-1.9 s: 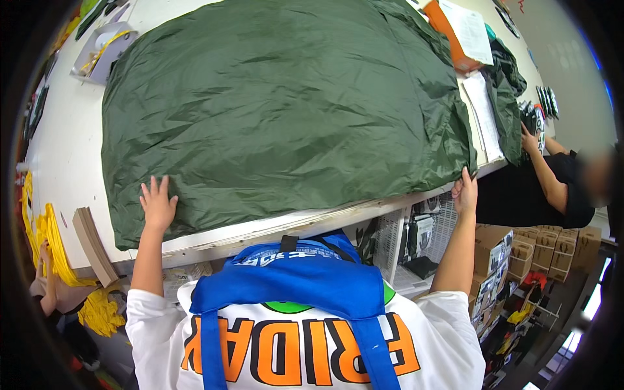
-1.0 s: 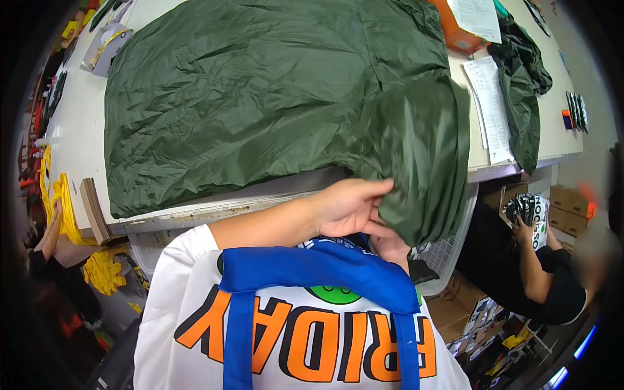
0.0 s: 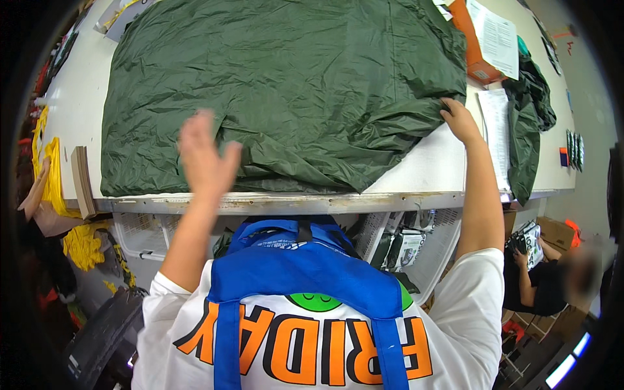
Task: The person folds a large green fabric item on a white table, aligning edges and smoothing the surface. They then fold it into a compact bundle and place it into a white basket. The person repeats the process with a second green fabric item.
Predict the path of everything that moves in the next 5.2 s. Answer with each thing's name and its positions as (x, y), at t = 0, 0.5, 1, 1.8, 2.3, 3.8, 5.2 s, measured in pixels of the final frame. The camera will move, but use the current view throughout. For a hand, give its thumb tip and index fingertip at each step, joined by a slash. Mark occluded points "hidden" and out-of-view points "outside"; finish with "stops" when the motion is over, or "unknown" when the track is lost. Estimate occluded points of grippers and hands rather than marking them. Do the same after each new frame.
dark green raincoat: (283, 93) (271, 89) (250, 92) (179, 107) (191, 97) (245, 91) (269, 88)
left hand: (229, 141)/(210, 114) (134, 184)/(136, 165) (162, 124)/(159, 114) (190, 127)/(216, 111) (221, 136)/(218, 123) (161, 177)/(161, 171) (132, 160)/(136, 155)
right hand: (444, 112)/(443, 99) (435, 89)/(440, 85) (349, 163)/(335, 140) (287, 86)/(265, 98) (277, 150)/(270, 121) (435, 131)/(443, 127) (455, 107)/(450, 107)

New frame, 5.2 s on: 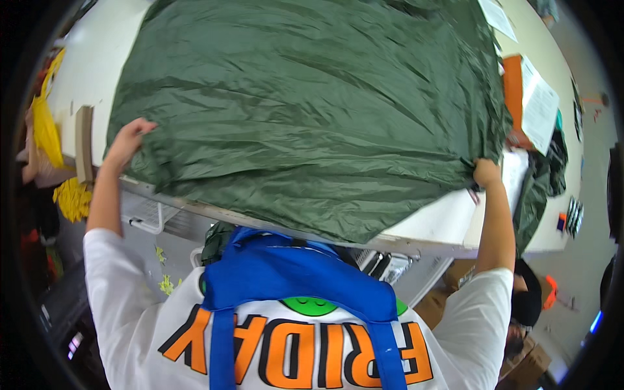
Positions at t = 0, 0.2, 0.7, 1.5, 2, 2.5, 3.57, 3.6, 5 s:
dark green raincoat: (312, 102) (284, 114) (259, 119) (247, 120) (220, 112) (282, 87) (296, 103) (292, 98) (277, 89)
left hand: (143, 134)/(149, 130) (146, 129)/(144, 131) (158, 153)/(153, 149) (137, 163)/(133, 167) (100, 135)/(98, 134) (237, 116)/(238, 89) (257, 122)/(258, 95) (262, 108)/(263, 83) (194, 46)/(199, 26)
right hand: (479, 169)/(475, 166) (478, 172)/(479, 151) (358, 171)/(379, 150) (371, 235)/(367, 218) (459, 183)/(463, 174) (424, 96)/(432, 90) (436, 133)/(443, 114) (407, 120)/(413, 96) (366, 112)/(370, 87)

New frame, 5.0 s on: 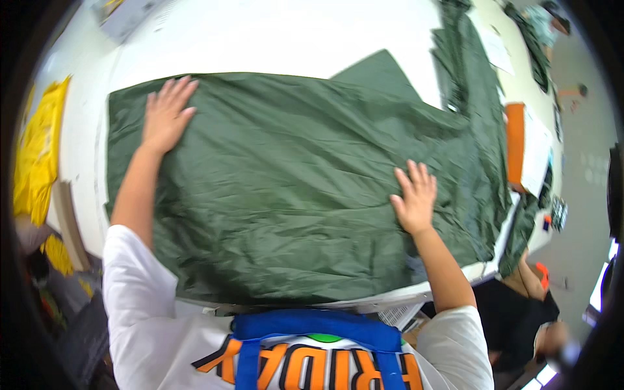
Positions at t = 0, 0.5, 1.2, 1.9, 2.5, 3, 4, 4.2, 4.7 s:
dark green raincoat: (307, 180) (348, 190) (414, 189) (348, 201) (278, 220) (330, 262) (362, 299) (349, 262) (363, 249)
left hand: (189, 109)/(193, 82) (392, 141)/(408, 116) (452, 152)/(454, 129) (246, 136)/(216, 121) (362, 229)/(378, 210) (388, 171)/(385, 161) (484, 242)/(483, 230) (475, 257)/(483, 248) (426, 274)/(451, 271)
right hand: (394, 195)/(399, 171) (486, 83)/(496, 81) (491, 89)/(481, 72) (474, 204)/(473, 193) (437, 171)/(440, 129) (457, 183)/(448, 162) (480, 237)/(489, 209) (478, 250)/(493, 234) (474, 241)/(487, 226)

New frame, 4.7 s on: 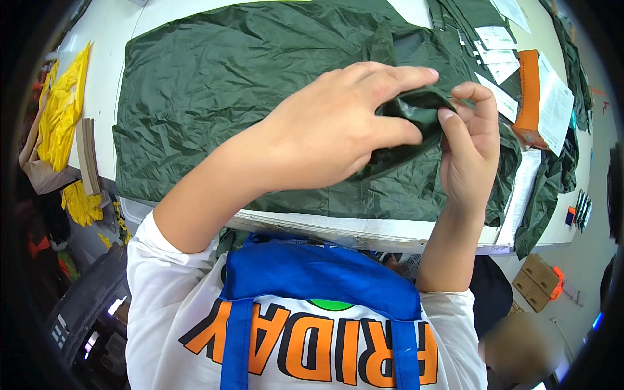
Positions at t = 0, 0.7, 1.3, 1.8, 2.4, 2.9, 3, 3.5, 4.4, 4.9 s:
dark green raincoat: (278, 88) (308, 105) (321, 117) (447, 135) (381, 127) (391, 127) (395, 132) (444, 130) (411, 139) (403, 148)
left hand: (372, 139)/(406, 135) (421, 143)/(421, 131) (433, 141)/(430, 140) (408, 158)/(423, 146) (451, 180)/(449, 167) (467, 163)/(464, 171) (468, 174)/(462, 179) (462, 192)/(457, 188) (464, 198)/(470, 183) (459, 214)/(472, 191)
right hand: (445, 112)/(457, 91) (437, 152)/(446, 147) (481, 197)/(487, 186) (440, 161)/(448, 145) (471, 191)/(466, 185) (462, 194)/(462, 180) (466, 197)/(469, 185) (490, 223)/(486, 221) (455, 218)/(466, 205) (455, 214)/(464, 213)

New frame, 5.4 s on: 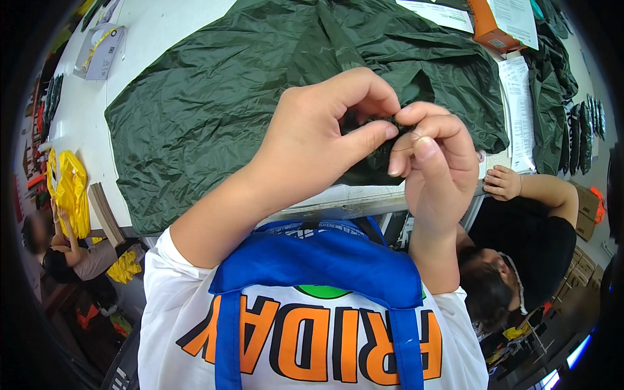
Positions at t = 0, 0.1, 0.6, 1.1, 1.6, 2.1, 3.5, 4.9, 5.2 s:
dark green raincoat: (268, 93) (264, 93) (220, 110) (298, 128) (286, 151) (204, 124) (291, 150) (273, 110) (266, 106)
pink-handled thread snips: (481, 156) (481, 156) (481, 156) (481, 156) (481, 156) (481, 156) (378, 140) hidden hidden
left hand: (383, 132)/(386, 108) (375, 121)/(380, 104) (316, 100)/(317, 84) (301, 89)/(295, 78) (306, 100)/(303, 79) (311, 105)/(313, 94) (334, 116)/(326, 113) (169, 107)/(175, 98) (166, 111)/(171, 104)
right hand: (425, 141)/(417, 135) (419, 136)/(411, 134) (429, 212)/(409, 221) (384, 234)/(379, 214) (360, 97)/(377, 57) (355, 95)/(354, 90) (372, 153)/(383, 115) (297, 132)/(291, 96) (382, 39)/(389, 26)

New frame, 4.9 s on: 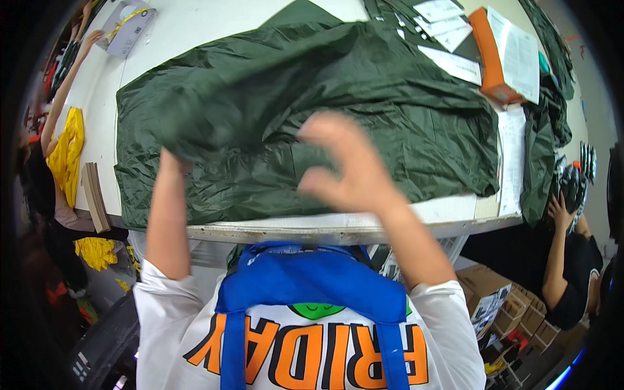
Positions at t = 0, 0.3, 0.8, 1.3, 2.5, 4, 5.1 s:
dark green raincoat: (293, 132) (282, 126) (239, 124) (259, 115) (314, 155) (366, 154) (227, 159)
left hand: (193, 104)/(200, 97) (180, 107)/(187, 101) (177, 95)/(177, 91) (194, 63)/(186, 50) (233, 185)/(216, 156) (238, 183)/(220, 154) (161, 185)/(160, 186)
right hand: (321, 159)/(324, 125) (402, 82)/(409, 70) (383, 39)/(385, 36) (388, 33)/(390, 24) (484, 128)/(486, 114) (500, 137)/(499, 130) (296, 210)/(317, 161)

